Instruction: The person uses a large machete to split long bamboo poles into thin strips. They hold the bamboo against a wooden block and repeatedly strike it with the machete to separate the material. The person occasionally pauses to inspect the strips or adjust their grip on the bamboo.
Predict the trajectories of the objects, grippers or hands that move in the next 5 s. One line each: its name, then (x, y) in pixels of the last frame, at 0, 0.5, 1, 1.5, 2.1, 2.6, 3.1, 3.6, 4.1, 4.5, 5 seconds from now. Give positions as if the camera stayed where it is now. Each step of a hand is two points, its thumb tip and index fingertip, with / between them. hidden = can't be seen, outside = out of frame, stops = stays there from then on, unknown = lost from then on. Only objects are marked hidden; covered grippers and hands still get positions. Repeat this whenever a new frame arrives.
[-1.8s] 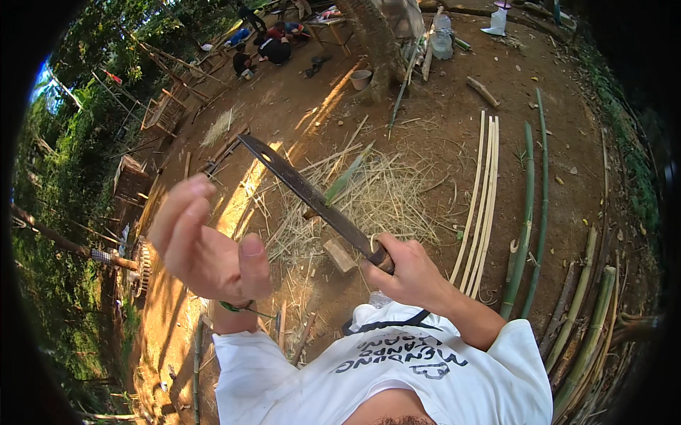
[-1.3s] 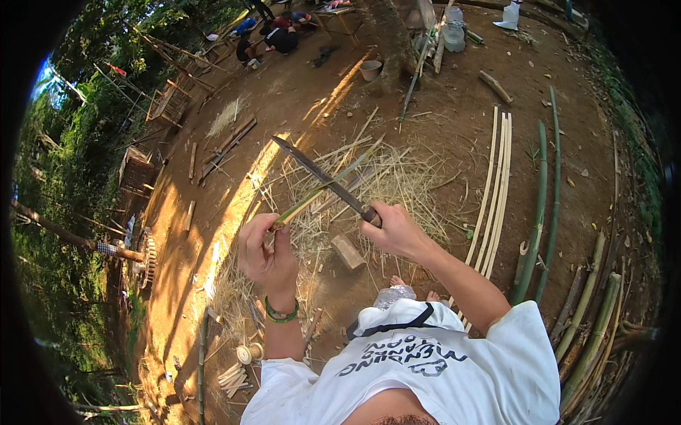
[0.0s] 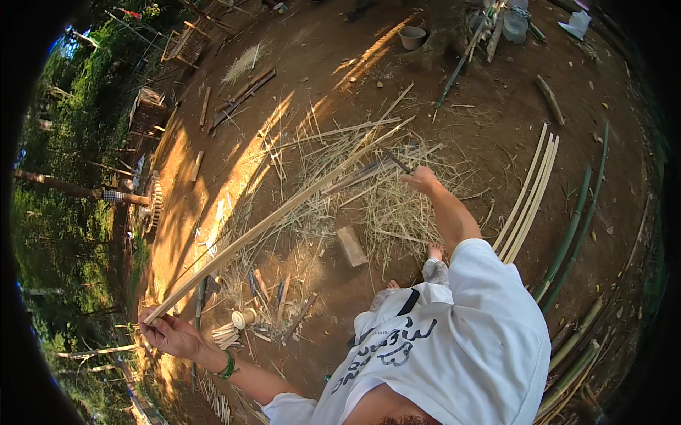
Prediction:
dark machete with holes in the blade: (398, 163) (395, 192) (349, 204) (213, 299) (201, 345) (204, 342) (187, 335) (184, 331) (208, 307) (206, 308) (225, 298)
long green-backed bamboo strip: (303, 195) (300, 196) (251, 233) (204, 309) (223, 333) (222, 341) (225, 327) (244, 316) (237, 321) (244, 308) (245, 306)
left hand: (151, 323)/(143, 311) (149, 330)/(147, 313) (160, 342)/(156, 312) (178, 336)/(173, 312) (207, 357)/(197, 340) (209, 368)/(194, 349) (202, 351)/(191, 331) (215, 341)/(200, 325) (207, 364)/(191, 337) (204, 356)/(198, 328) (206, 360)/(192, 337)
right hand: (404, 177)/(417, 183) (412, 218)/(417, 223) (373, 244)/(381, 247) (270, 369)/(266, 349) (273, 407)/(271, 384) (275, 403)/(277, 380) (261, 393)/(259, 374) (252, 395)/(253, 381) (262, 369)/(266, 353) (264, 367)/(266, 349) (279, 356)/(281, 338)

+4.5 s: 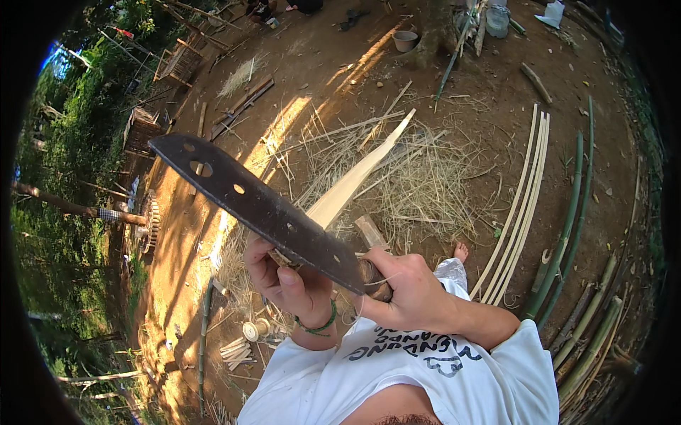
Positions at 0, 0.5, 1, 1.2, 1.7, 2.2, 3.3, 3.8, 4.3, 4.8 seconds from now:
dark machete with holes in the blade: (275, 219) (301, 206) (375, 166) (383, 155) (394, 157) (435, 164) (320, 262) (311, 272) (321, 249) (342, 261)
long green-backed bamboo strip: (356, 175) (362, 169) (357, 165) (372, 151) (371, 141) (351, 147) (406, 204) (414, 207) (404, 196) (429, 224)
left hand: (278, 275)/(267, 239) (282, 283)/(261, 245) (275, 280)/(251, 242) (280, 282)/(260, 248) (252, 277)/(231, 250) (262, 248)/(245, 230) (319, 270)/(337, 236) (333, 292)/(359, 255) (336, 269)/(332, 242) unknown
right hand: (358, 297)/(361, 266) (375, 278)/(375, 252) (403, 203)/(407, 202) (411, 190)/(414, 191) (408, 180)/(414, 184) (444, 200)/(445, 205) (419, 353)/(429, 319) (413, 356)/(432, 324) (420, 350)/(435, 321) (414, 357)/(433, 336)

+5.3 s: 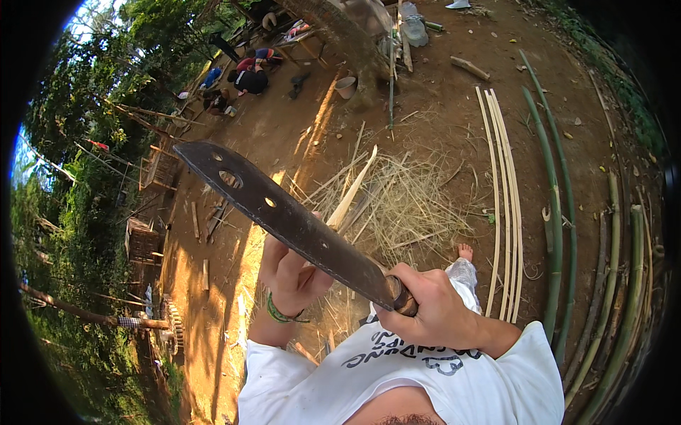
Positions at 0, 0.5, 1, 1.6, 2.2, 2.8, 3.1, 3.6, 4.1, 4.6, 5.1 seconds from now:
dark machete with holes in the blade: (300, 228) (298, 222) (300, 228) (313, 219) (292, 221) (328, 175) (358, 160) (434, 167) (396, 162) (335, 197) (351, 218)
long green-backed bamboo strip: (353, 191) (354, 194) (343, 205) (330, 192) (297, 195) (292, 175) (300, 160) (295, 157) (280, 160) (295, 197) (299, 238)
left hand: (331, 249)/(314, 234) (322, 246)/(323, 238) (309, 237)/(311, 235) (308, 234)/(306, 232) (264, 247)/(258, 246) (209, 251)/(210, 242) (201, 242)/(208, 233) (191, 234)/(195, 232) (179, 231)/(185, 221) (175, 335)/(185, 310) (187, 389)/(195, 376)
right hand: (381, 309)/(388, 289) (380, 307)/(392, 288) (371, 301)/(387, 289) (358, 284)/(371, 277) (343, 248)/(352, 242) (355, 189)/(365, 190) (368, 169)/(376, 173) (435, 180)/(442, 186) (410, 187)/(415, 185) (356, 223)/(359, 216) (367, 241)/(368, 235)

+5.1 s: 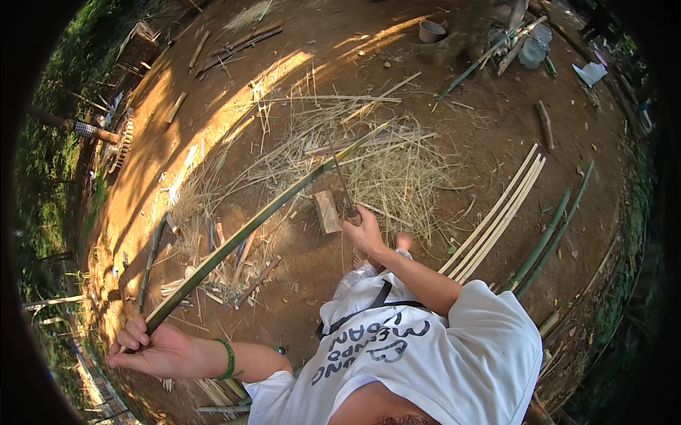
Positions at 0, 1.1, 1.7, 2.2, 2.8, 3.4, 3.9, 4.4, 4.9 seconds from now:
dark machete with holes in the blade: (344, 185) (485, 117) (381, 159) (301, 180) (342, 163) (373, 161) (352, 177) (353, 171) (348, 168)
long green-backed bamboo strip: (277, 203) (278, 174) (271, 168) (272, 183) (285, 188) (279, 192) (274, 197) (267, 199) (264, 202)
left hand: (112, 363)/(118, 346) (87, 326)/(107, 311) (86, 320)/(91, 290) (103, 358)/(105, 310) (113, 369)/(116, 324) (118, 368)/(136, 325) (117, 372)/(134, 326) (122, 386)/(133, 335) (121, 387)/(133, 341)
right hand: (343, 221)/(347, 213) (491, 142)/(494, 140) (388, 196)/(399, 198) (327, 215)/(334, 208) (361, 197)/(366, 193) (381, 166)/(383, 173) (359, 182)/(360, 193) (357, 182)/(358, 194) (355, 177)/(356, 190)

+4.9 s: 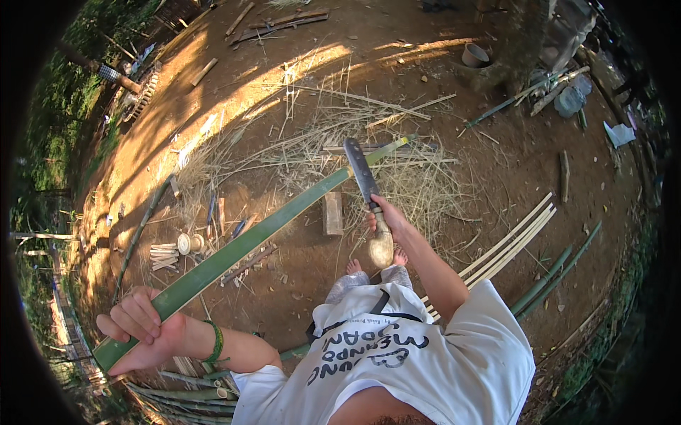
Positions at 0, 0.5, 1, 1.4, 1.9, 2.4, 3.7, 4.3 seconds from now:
dark machete with holes in the blade: (367, 186) (358, 190) (358, 188) (361, 182) (372, 183) (374, 202) (401, 203) (389, 175)
long green-backed bamboo strip: (280, 217) (275, 216) (274, 214) (279, 213) (301, 201) (283, 206) (284, 245) (297, 272)
left hand: (109, 378)/(126, 338) (108, 377)/(125, 336) (104, 374)/(125, 336) (99, 368)/(123, 335) (106, 367)/(129, 334) (101, 352)/(122, 313) (142, 397)/(159, 356) outside/(190, 396)
right hand: (372, 197)/(370, 209) (367, 199)/(368, 213) (370, 197)/(371, 211) (374, 193)/(374, 207) (381, 191)/(379, 204) (378, 226)/(380, 230) (389, 234)/(395, 228) (380, 207)/(385, 199)

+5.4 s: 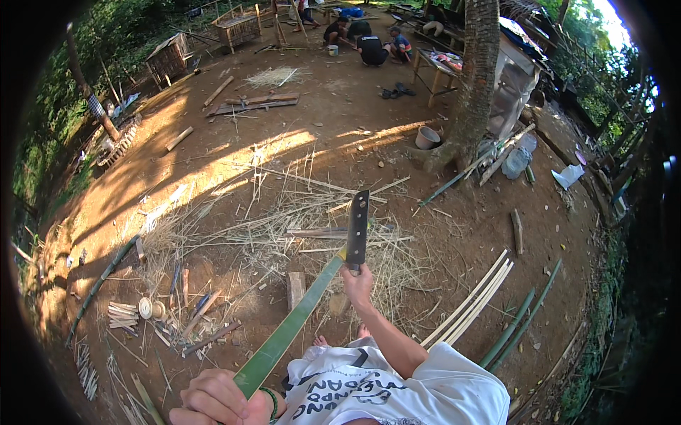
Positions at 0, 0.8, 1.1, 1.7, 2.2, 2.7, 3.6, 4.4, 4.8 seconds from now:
dark machete with holes in the blade: (355, 244) (366, 246) (366, 247) (355, 238) (361, 243) (347, 237) (349, 238) (356, 232) (369, 225)
long green-backed bamboo strip: (305, 306) (307, 300) (301, 299) (307, 298) (304, 306) (316, 306) (332, 295) (329, 303) (332, 303)
left hand: outside outside outside/(192, 415) outside/(198, 421) outside/(211, 424) outside outside outside outside
right hand: (343, 269)/(348, 264) (353, 269)/(357, 265) (352, 268)/(356, 263) (342, 264)/(346, 258) (354, 278)/(357, 268) (344, 272)/(347, 264) (345, 272)/(347, 266) (350, 270)/(354, 262) (363, 259)/(367, 252)

